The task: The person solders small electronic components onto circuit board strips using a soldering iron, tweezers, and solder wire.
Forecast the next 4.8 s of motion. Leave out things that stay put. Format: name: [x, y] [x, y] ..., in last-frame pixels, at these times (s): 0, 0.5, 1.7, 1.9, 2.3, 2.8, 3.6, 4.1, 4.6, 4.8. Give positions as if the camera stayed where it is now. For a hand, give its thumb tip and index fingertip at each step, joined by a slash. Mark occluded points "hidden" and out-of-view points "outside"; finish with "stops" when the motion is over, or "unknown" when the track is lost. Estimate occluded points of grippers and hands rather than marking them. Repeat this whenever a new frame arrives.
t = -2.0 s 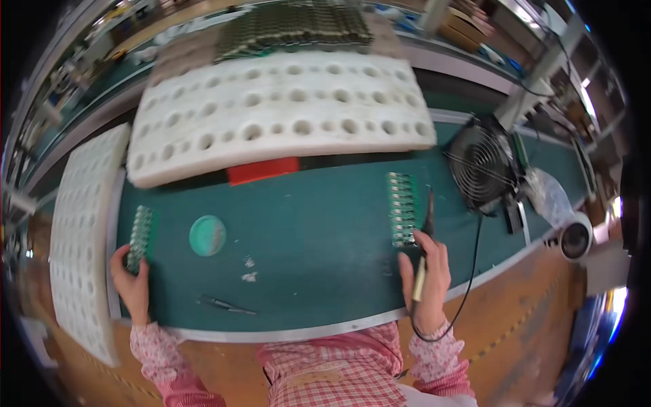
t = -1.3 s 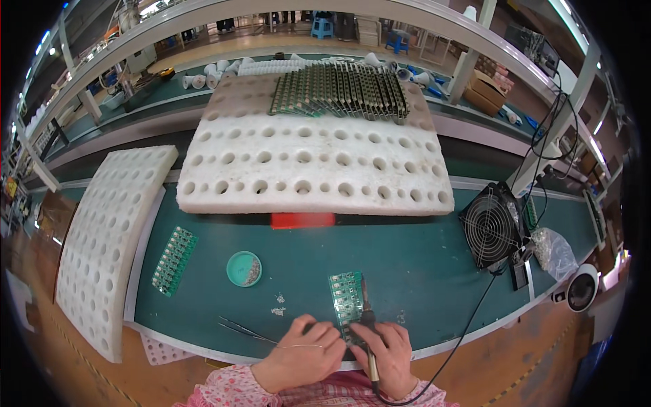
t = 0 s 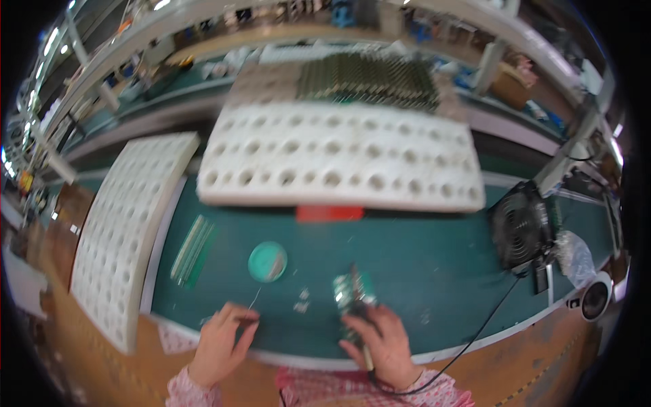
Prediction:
soldering iron: [360, 315] [352, 306] [402, 302] [402, 301] [401, 301] [397, 302] [394, 305] [392, 305] [396, 304] [413, 311]
metal tweezers: [240, 322] [287, 342] [269, 297] [271, 297] [273, 296] [274, 296] [317, 288] [318, 291] stops
thin solder wire: [249, 307] [292, 337] [281, 286] [283, 286] [284, 287] [285, 287] [325, 281] [326, 284] stops
left hand: [249, 328]/[252, 319] [289, 351]/[301, 335] [286, 302]/[286, 292] [286, 299]/[288, 292] [288, 299]/[291, 291] [290, 298]/[293, 292] [326, 293]/[331, 286] stops
right hand: [352, 339]/[351, 314] [337, 342]/[336, 329] [386, 326]/[386, 315] [386, 326]/[386, 315] [384, 328]/[385, 316] [375, 330]/[378, 316] [371, 336]/[377, 313] [370, 337]/[374, 314] [373, 337]/[381, 315] [392, 331]/[404, 318]

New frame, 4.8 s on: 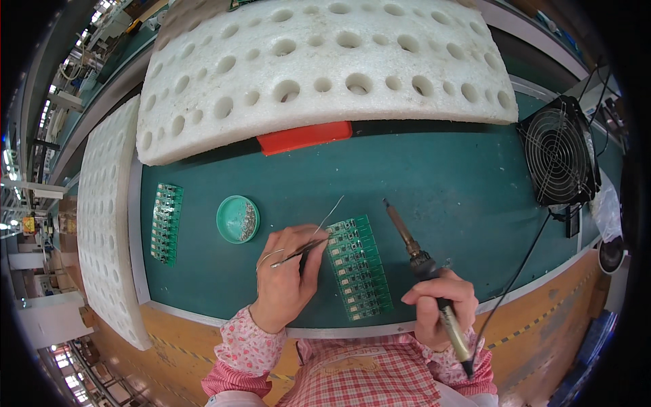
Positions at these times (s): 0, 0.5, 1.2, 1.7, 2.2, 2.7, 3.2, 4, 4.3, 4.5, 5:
soldering iron: [426, 269] [406, 256] [401, 262] [382, 269] [375, 277] [403, 268] [379, 252] [394, 249] stops
metal tweezers: [300, 252] [302, 252] [303, 253] [305, 253] [305, 255] [313, 245] [293, 252] [255, 263] [256, 263] [257, 262] [262, 264]
thin solder wire: [316, 232] [318, 230] [319, 231] [319, 232] [321, 233] [328, 224] [305, 236] [269, 242] [269, 243] [270, 242] [275, 243]
right hand: [399, 296]/[413, 280] [400, 279]/[413, 258] [399, 278]/[411, 261] [383, 279]/[391, 267] [368, 291]/[379, 277] [393, 287]/[395, 279] [360, 287]/[365, 258] [371, 286]/[379, 255] stops

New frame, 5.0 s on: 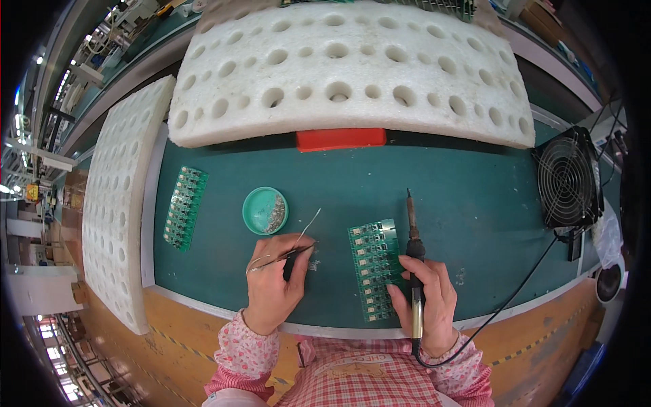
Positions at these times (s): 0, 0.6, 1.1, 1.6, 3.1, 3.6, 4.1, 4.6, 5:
soldering iron: [416, 254] [425, 255] [430, 265] [436, 277] [399, 282] [390, 289] [415, 285] [401, 265] [417, 264]
metal tweezers: [283, 257] [320, 261] [323, 263] [326, 262] [330, 263] [330, 264] [328, 262] [309, 263] [273, 259]
thin solder wire: [299, 238] [337, 246] [339, 245] [343, 244] [346, 245] [346, 246] [344, 244] [325, 242] [288, 241]
left hand: [303, 252]/[305, 243] [338, 254]/[344, 246] [341, 256]/[346, 246] [342, 256]/[348, 245] [345, 256]/[351, 246] [345, 256]/[351, 246] [344, 255]/[348, 246] [331, 257]/[334, 246] [298, 256]/[299, 246]
right hand: [391, 287]/[403, 258] [405, 281]/[417, 262] unknown

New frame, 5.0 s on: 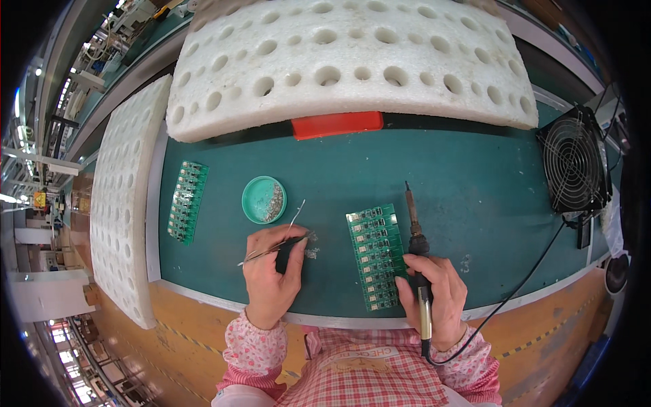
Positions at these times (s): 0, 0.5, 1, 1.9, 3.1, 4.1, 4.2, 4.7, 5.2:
soldering iron: [419, 250] [419, 251] [419, 252] [419, 253] [423, 274] [432, 280] [429, 278] [426, 278] [406, 280]
metal tweezers: [274, 249] [274, 249] [275, 250] [277, 255] [323, 265] stops
thin solder wire: [288, 230] [288, 230] [290, 232] [292, 237] [340, 247] [346, 243] stops
left hand: [298, 245]/[298, 235] [298, 243]/[299, 235] [300, 245]/[300, 235] [301, 247]/[302, 238] [344, 254]/[347, 246] stops
right hand: [396, 280]/[406, 257] [399, 280]/[408, 258] [399, 281]/[408, 259] [399, 280]/[409, 260] [406, 292]/[420, 281] [424, 304]/[435, 288] [420, 302]/[430, 286] [417, 300]/[425, 285] [400, 292]/[409, 282]

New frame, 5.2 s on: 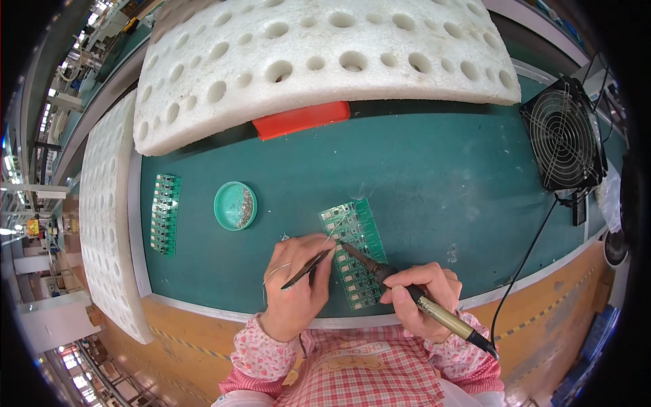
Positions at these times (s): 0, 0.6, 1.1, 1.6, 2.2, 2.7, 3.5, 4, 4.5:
soldering iron: [390, 276] [375, 287] [401, 280] stops
metal tweezers: [307, 268] [307, 266] [308, 264] [271, 259] [251, 254] [251, 255] [252, 255] [253, 256] hidden
thin solder wire: [324, 242] [323, 242] [322, 242] [283, 233] [261, 235] [263, 235] [264, 233] [264, 233] hidden
left hand: [325, 253]/[328, 242] [326, 252]/[329, 242] [327, 251]/[329, 241] [299, 251]/[297, 240] [275, 245]/[273, 238] [278, 246]/[274, 238] unknown
right hand: [385, 289]/[393, 278] [367, 299]/[375, 289] [386, 298]/[398, 287] [389, 298]/[402, 289] [394, 299]/[405, 288] [395, 298]/[405, 289] [393, 299]/[405, 289] [392, 298]/[403, 288] [397, 298]/[408, 285]

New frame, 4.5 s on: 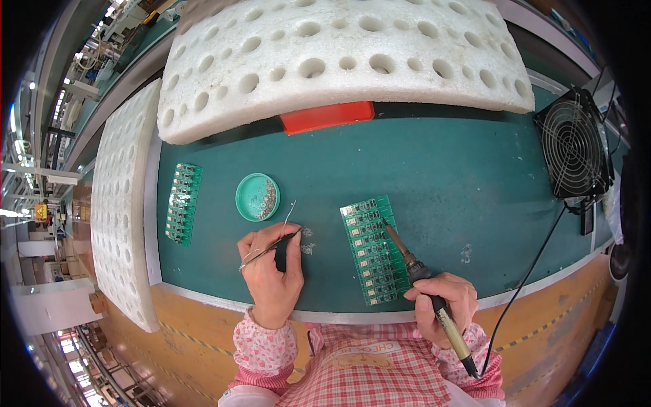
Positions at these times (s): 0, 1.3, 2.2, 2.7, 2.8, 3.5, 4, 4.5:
soldering iron: [420, 276] [423, 277] [428, 283] [423, 284] [420, 284] [401, 290] [409, 271] [398, 250]
metal tweezers: hidden [322, 268] [322, 268] [324, 268] [323, 269] [326, 268] [327, 266] [303, 275]
thin solder wire: hidden [340, 247] [342, 246] [343, 246] [343, 246] [344, 247] [345, 246] [319, 253]
right hand: [413, 294]/[424, 282] [409, 294]/[423, 283] [420, 307]/[415, 295] [418, 304]/[422, 293] [416, 297]/[423, 288] [393, 301]/[401, 292] [392, 300]/[397, 280] [382, 286]/[385, 251]

